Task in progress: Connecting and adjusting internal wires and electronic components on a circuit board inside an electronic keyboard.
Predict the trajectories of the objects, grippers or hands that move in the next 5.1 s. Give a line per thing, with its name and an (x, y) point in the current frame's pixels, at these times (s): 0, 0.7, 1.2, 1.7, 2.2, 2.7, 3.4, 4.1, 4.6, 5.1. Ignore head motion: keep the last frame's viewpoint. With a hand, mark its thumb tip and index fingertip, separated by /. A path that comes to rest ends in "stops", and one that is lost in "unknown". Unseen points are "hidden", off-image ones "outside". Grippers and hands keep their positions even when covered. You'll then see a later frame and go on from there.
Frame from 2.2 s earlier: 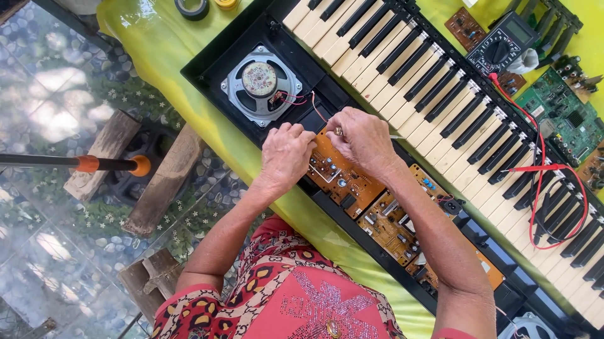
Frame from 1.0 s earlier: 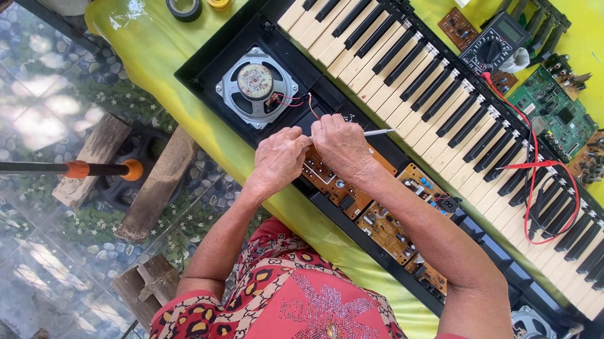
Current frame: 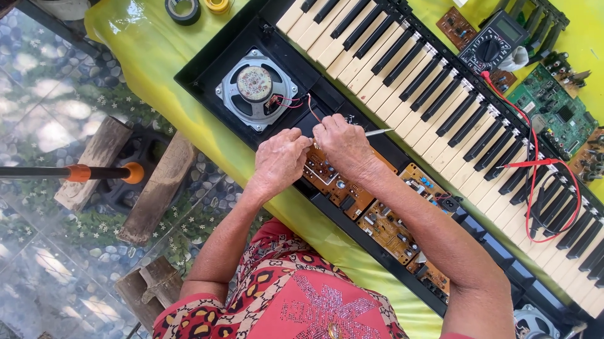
slim metal screwdriver with brass cap: (372, 133) (375, 133) (384, 129) (374, 128) (356, 138) (348, 140) (341, 140) hidden hidden hidden
left hand: (306, 153)/(304, 153) (305, 154)/(305, 151) (306, 154)/(304, 152) (307, 153)/(304, 153) (312, 147)/(316, 141) (313, 146)/(318, 140) (321, 144)/(322, 140) (338, 134)/(332, 136) stops
right hand: (320, 136)/(325, 136) (322, 141)/(326, 134) (327, 129)/(333, 128) (323, 132)/(328, 135) (338, 141)/(342, 134) (328, 146)/(329, 137) (325, 131)/(331, 126) (333, 126)/(334, 123) (331, 119)/(339, 120) (328, 131)/(332, 127)

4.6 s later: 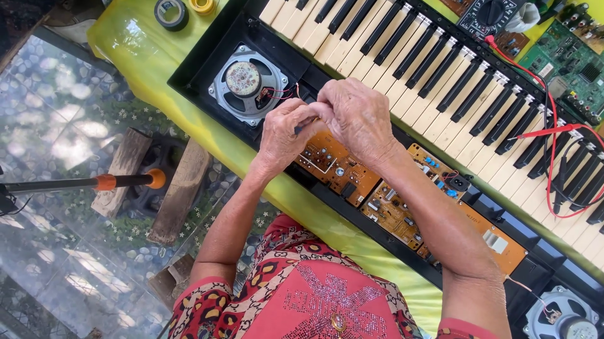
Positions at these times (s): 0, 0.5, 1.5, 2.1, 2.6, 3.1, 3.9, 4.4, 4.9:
slim metal screwdriver with brass cap: hidden hidden (310, 115) (341, 106) (379, 92) (367, 94) (370, 92) (374, 102) (392, 106)
left hand: (325, 119)/(322, 118) (321, 119)/(319, 120) (320, 119)/(321, 123) (323, 126)/(322, 105) (306, 129)/(327, 112) (310, 133)/(331, 117) (310, 134)/(330, 118) (331, 122)/(333, 108) (342, 102)/(347, 103)
right hand: (313, 105)/(322, 104) (307, 117)/(312, 113) (299, 123)/(302, 111) (324, 109)/(329, 104) (368, 90)/(368, 87) (353, 100)/(354, 88) (354, 95)/(356, 85) (359, 105)/(360, 93) (375, 104)/(373, 97)

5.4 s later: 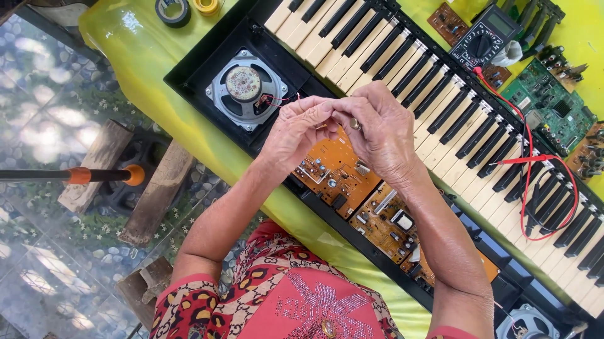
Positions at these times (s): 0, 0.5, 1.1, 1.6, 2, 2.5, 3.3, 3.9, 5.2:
slim metal screwdriver with brass cap: (353, 122) (395, 133) (386, 127) (387, 126) (383, 122) (383, 128) (381, 120) (388, 127) (382, 117)
left hand: (330, 106)/(341, 104) (309, 144)/(316, 140) (307, 147)/(321, 137) stops

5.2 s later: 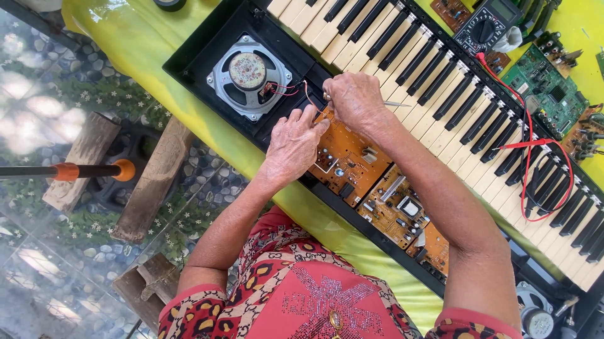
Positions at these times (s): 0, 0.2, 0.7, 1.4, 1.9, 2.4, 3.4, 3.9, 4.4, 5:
slim metal screwdriver with brass cap: (389, 104) (387, 104) (383, 100) (399, 102) (392, 108) (390, 106) (357, 90) (355, 92) (351, 98) (345, 94)
right hand: (337, 102)/(335, 97) (337, 104)/(335, 97) (337, 108)/(337, 97) (338, 90)/(349, 97) (340, 107)/(341, 99) (339, 101)/(343, 101) (337, 102)/(351, 91) (336, 100)/(342, 94) (334, 104)/(337, 97) (347, 94)/(347, 89)

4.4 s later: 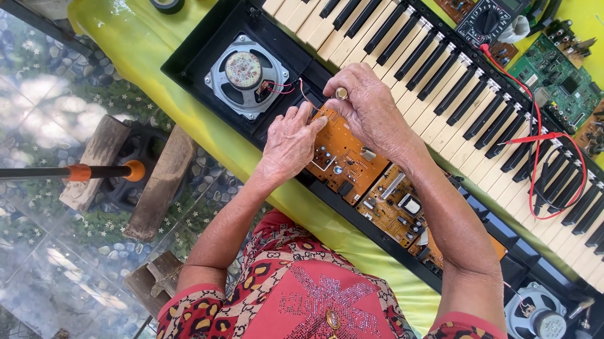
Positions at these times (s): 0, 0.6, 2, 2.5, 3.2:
slim metal screwdriver with brass cap: (341, 94) (338, 91) hidden (355, 76) (362, 88)
left hand: (304, 136)/(323, 118) (304, 137)/(324, 118) (327, 92)/(338, 91) (339, 87)/(359, 94) (353, 93)/(355, 89)
right hand: (324, 101)/(327, 94) (340, 91)/(339, 85) (329, 67)/(351, 73) (338, 74)/(361, 75) (353, 88)/(357, 85)

